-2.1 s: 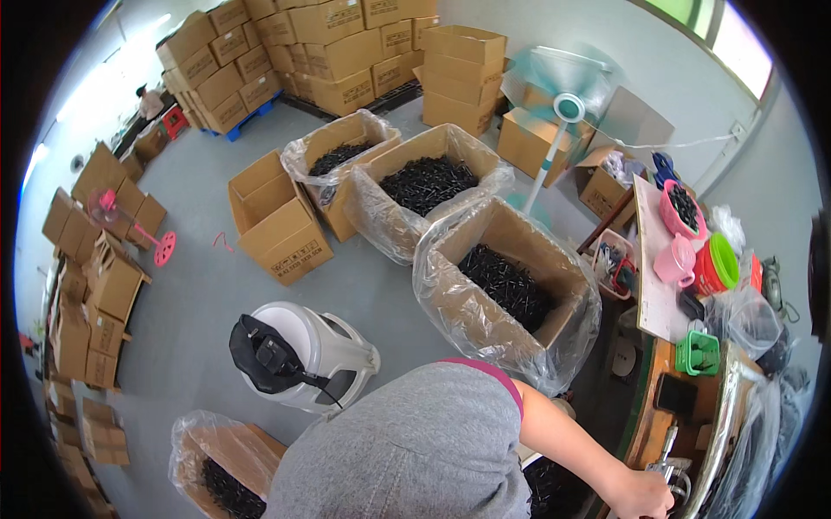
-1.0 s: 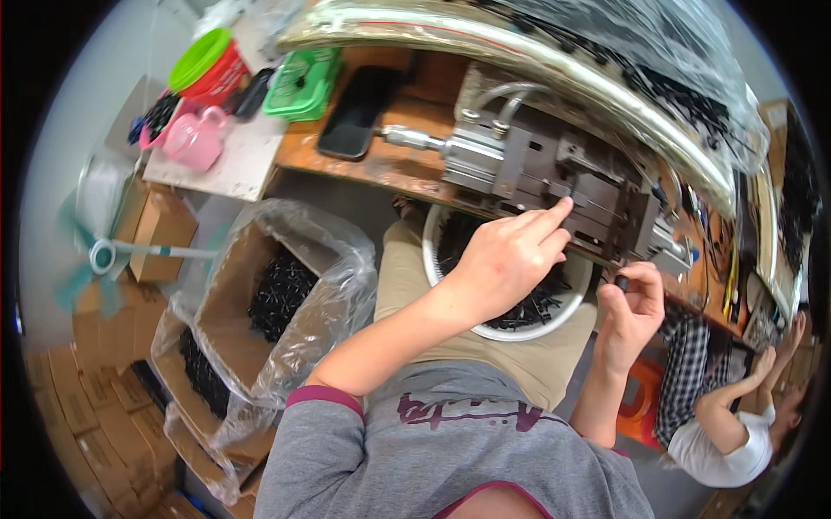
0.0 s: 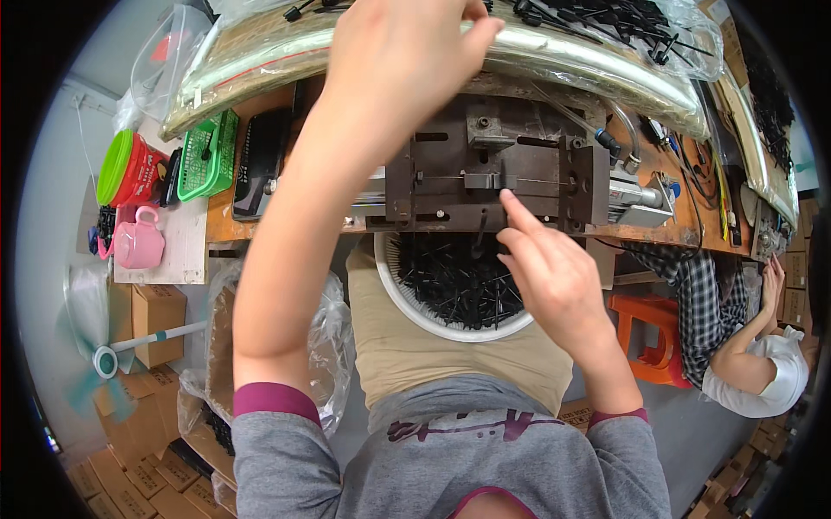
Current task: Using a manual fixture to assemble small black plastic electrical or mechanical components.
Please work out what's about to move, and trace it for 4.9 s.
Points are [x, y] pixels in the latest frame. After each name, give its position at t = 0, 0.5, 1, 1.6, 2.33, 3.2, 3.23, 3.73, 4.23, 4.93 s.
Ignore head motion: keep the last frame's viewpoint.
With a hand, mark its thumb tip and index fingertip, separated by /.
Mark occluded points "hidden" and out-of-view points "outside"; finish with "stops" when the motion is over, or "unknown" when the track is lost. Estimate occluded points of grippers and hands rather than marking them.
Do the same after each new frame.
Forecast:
black plastic stem with cap: [504, 201] [489, 183] hidden hidden hidden hidden hidden hidden hidden hidden
black plastic stem with cap: hidden hidden hidden [487, 197] [489, 168] [489, 172] [489, 172] [489, 198] hidden hidden
bunch of black plastic stems: hidden hidden hidden hidden [570, 14] [576, 230] [575, 231] [544, 251] [588, 201] [601, 214]
black plastic stem with cap: hidden hidden hidden hidden hidden hidden hidden [520, 230] [490, 168] [488, 177]
left hand: [485, 11]/[468, 5] [506, 17]/[464, 2] [498, 18]/[475, 10] [488, 258]/[492, 228] [491, 250]/[496, 207] [488, 250]/[490, 226] [488, 250]/[489, 225] [514, 277]/[518, 238] [485, 248]/[489, 222] [490, 259]/[494, 235]
right hand: [515, 259]/[513, 239] [500, 246]/[502, 233] [558, 17]/outside [525, 14]/outside [576, 35]/[585, 11] [562, 215]/[567, 185] [561, 217]/[566, 185] [544, 227]/[548, 191] [573, 199]/[579, 177] [612, 226]/[589, 164]

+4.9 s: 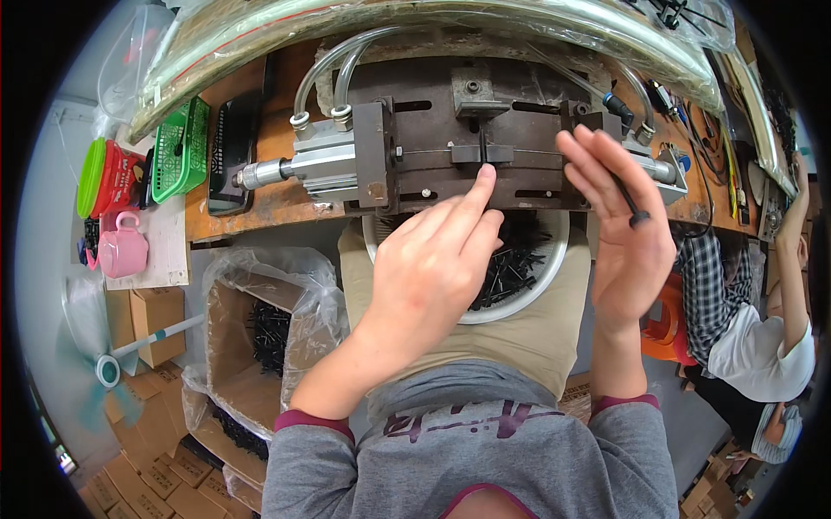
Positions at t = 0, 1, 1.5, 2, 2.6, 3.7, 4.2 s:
bunch of black plastic stems: [626, 197] [484, 174] [480, 167] hidden hidden hidden hidden
black plastic stem with cap: hidden outside [410, 102] [445, 139] [475, 163] [480, 139] [484, 150]
left hand: [488, 241]/[492, 215] outside [375, 142]/[379, 95] [447, 238]/[437, 188] [478, 257]/[477, 231] [484, 229]/[485, 206] [493, 251]/[489, 230]
right hand: [634, 209]/[603, 133] [485, 227]/[492, 206] outside unknown

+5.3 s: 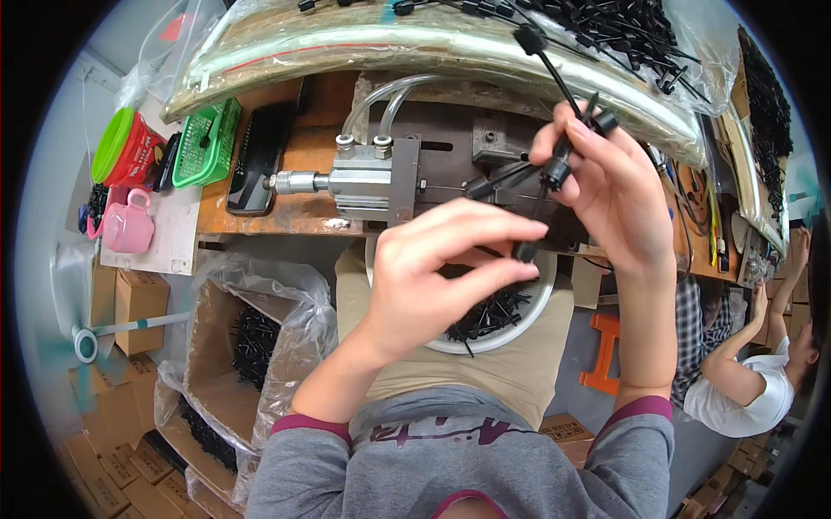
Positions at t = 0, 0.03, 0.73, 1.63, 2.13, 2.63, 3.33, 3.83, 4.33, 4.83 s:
bunch of black plastic stems: [561, 140] [563, 146] [605, 223] [627, 196] [578, 249] [610, 242] [591, 260] [620, 229] [548, 226] [495, 220]
black plastic stem with cap: [532, 231] [535, 236] [498, 188] hidden hidden hidden hidden hidden hidden hidden
black plastic stem with cap: hidden hidden [541, 235] [495, 180] [491, 199] hidden hidden hidden hidden hidden
black plastic stem with cap: hidden hidden hidden hidden [502, 252] [495, 191] [495, 190] hidden hidden hidden
black plastic stem with cap: hidden hidden hidden hidden hidden hidden [573, 267] [495, 192] [495, 184] hidden
left hand: [519, 270]/[528, 218] [520, 279]/[531, 243] [490, 249]/[483, 169] [483, 258]/[489, 237] [508, 288]/[526, 223] [487, 260]/[501, 237] [497, 266]/[510, 232] [484, 268]/[492, 249] [484, 254]/[492, 232] [462, 341]/[462, 322]
right hand: [589, 110]/[562, 110] [589, 126]/[562, 121] [631, 193]/[608, 190] [641, 187]/[608, 183] [563, 241]/[535, 236] [618, 214]/[587, 226] [563, 240]/[574, 253] [681, 241]/[586, 192] [536, 268]/[547, 239] [500, 252]/[501, 233]

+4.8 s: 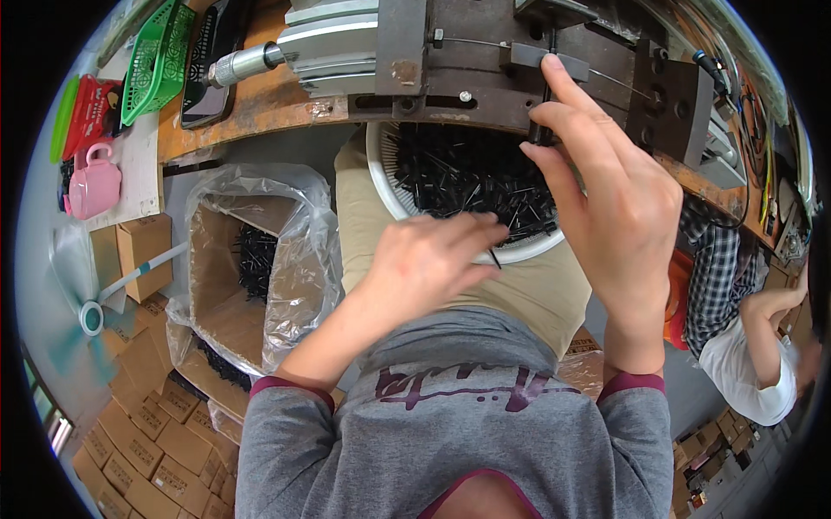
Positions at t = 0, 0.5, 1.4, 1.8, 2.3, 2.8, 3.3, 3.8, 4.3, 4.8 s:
black plastic stem with cap: hidden hidden [479, 272] [495, 315] [489, 299] [486, 297] [494, 277] [540, 55] [550, 74] hidden
left hand: [489, 257]/[490, 234] [421, 175]/[410, 162] [429, 211]/[446, 212] [439, 218]/[454, 227] [449, 222]/[462, 229] [450, 220]/[461, 224] [454, 219]/[470, 194] [450, 24]/outside unknown
right hand: [551, 146]/[556, 120] [533, 155]/[542, 123] [493, 321]/[494, 293] [500, 376]/[510, 343] [494, 367]/[506, 331] [491, 367]/[503, 331] [487, 341]/[502, 307] [542, 152]/[547, 137] [538, 147]/[568, 100] unknown

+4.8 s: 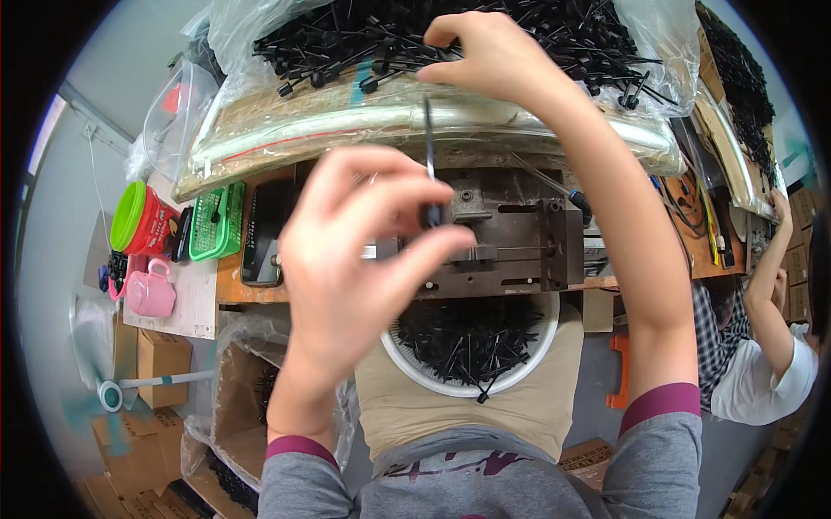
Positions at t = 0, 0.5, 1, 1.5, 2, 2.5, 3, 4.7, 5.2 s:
black plastic stem with cap: [431, 171] [473, 243] [474, 241] hidden hidden hidden hidden hidden hidden
black plastic stem with cap: hidden hidden hidden [521, 89] [478, 248] [465, 261] hidden hidden hidden
black plastic stem with cap: hidden [423, 73] [423, 73] [427, 69] [438, 144] [450, 243] [472, 240] hidden hidden
black plastic stem with cap: hidden hidden hidden hidden hidden hidden hidden [476, 241] [478, 267]
left hand: [452, 231]/[440, 193] [481, 318]/[480, 298] [479, 315]/[479, 293] [408, 68]/[418, 44] [422, 65]/[414, 51] [448, 301]/[449, 264] [475, 312]/[475, 292] [472, 314]/[474, 295] [485, 157]/[481, 136]
right hand: [430, 62]/[438, 38] [475, 89]/[473, 76] [501, 66]/[486, 43] [530, 103]/[527, 80] [493, 317]/[489, 297] [482, 269]/[485, 243] [501, 108]/[493, 100] [518, 94]/[552, 100] [508, 309]/[509, 288]

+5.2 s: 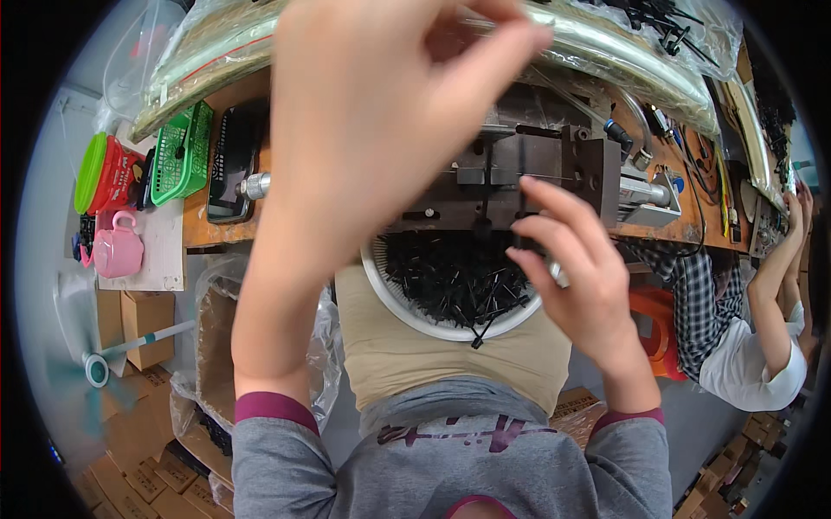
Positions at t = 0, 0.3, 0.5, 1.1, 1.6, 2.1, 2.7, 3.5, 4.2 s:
black plastic stem with cap: [522, 205] [478, 174] [480, 169] hidden hidden hidden hidden hidden hidden
black plastic stem with cap: hidden hidden outside [481, 167] [484, 213] hidden hidden hidden hidden
black plastic stem with cap: hidden hidden hidden hidden [565, 139] [476, 168] hidden hidden hidden
black plastic stem with cap: hidden hidden hidden hidden hidden hidden [489, 137] [483, 188] hidden
left hand: [511, 50]/[506, 25] [540, 7]/outside [545, 16]/outside [479, 257]/[483, 234] [491, 157]/[476, 118] outside [502, 189]/[500, 142] [501, 245]/[506, 187] [480, 250]/[484, 228]
right hand: [520, 249]/[526, 224] [488, 250]/[491, 229] [489, 251]/[491, 222] outside [543, 199]/[545, 167] [494, 255]/[487, 228] outside outside/[553, 42] [553, 16]/[540, 4]

